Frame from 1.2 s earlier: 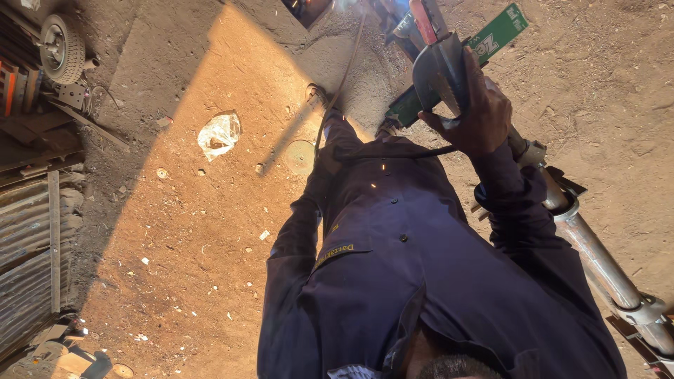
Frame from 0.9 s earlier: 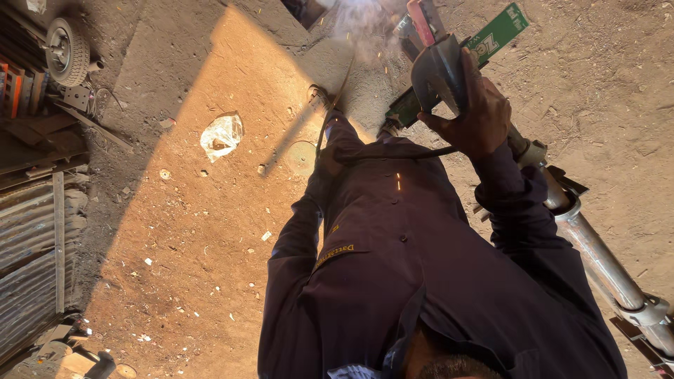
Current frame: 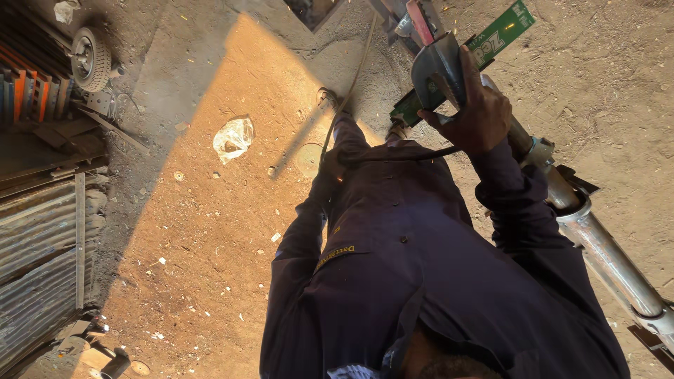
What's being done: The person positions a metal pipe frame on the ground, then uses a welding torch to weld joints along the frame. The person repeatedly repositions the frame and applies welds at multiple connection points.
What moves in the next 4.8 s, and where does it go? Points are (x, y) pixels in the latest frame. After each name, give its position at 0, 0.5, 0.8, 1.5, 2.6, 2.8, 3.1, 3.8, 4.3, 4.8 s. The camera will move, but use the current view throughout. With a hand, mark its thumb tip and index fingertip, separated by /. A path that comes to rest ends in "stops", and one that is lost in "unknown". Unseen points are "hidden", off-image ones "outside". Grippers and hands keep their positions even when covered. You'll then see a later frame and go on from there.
red and black welding electrode holder with cable: (439, 63) (426, 64) (431, 64) (431, 57) (429, 53) (429, 54) (429, 54) (429, 50) (451, 51) (485, 65)
left hand: (356, 159)/(351, 148) (348, 159)/(343, 150) (346, 158)/(340, 150) (352, 161)/(345, 150) (356, 159)/(345, 150) (355, 160)/(346, 149) (355, 159)/(347, 150) (359, 155)/(351, 145) (356, 158)/(350, 145) (344, 110)/(338, 92)
right hand: (422, 114)/(467, 46) (414, 116)/(457, 47) (415, 114)/(458, 44) (421, 112)/(465, 41) (420, 108)/(461, 35) (420, 109)/(459, 33) (421, 109)/(461, 35) (420, 103)/(450, 41) (432, 111)/(485, 46) (466, 122)/(487, 69)

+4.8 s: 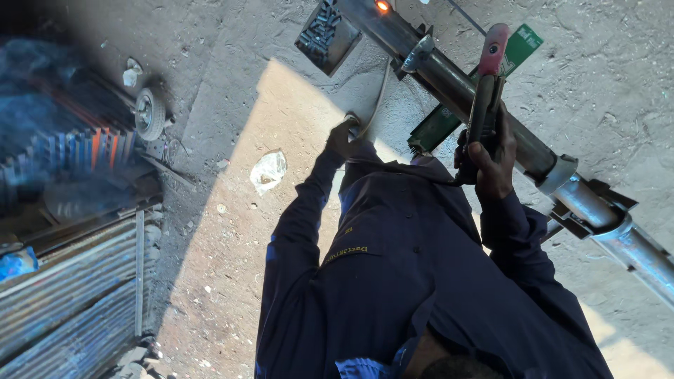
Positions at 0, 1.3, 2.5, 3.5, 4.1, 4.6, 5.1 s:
red and black welding electrode holder with cable: (487, 93) (363, 83) (245, 37) (235, 19) stops
left hand: (365, 139)/(359, 123) outside outside outside outside outside outside
right hand: (473, 146)/(492, 95) (322, 120)/(376, 96) (204, 50)/(257, 50) (195, 33)/(247, 32) stops

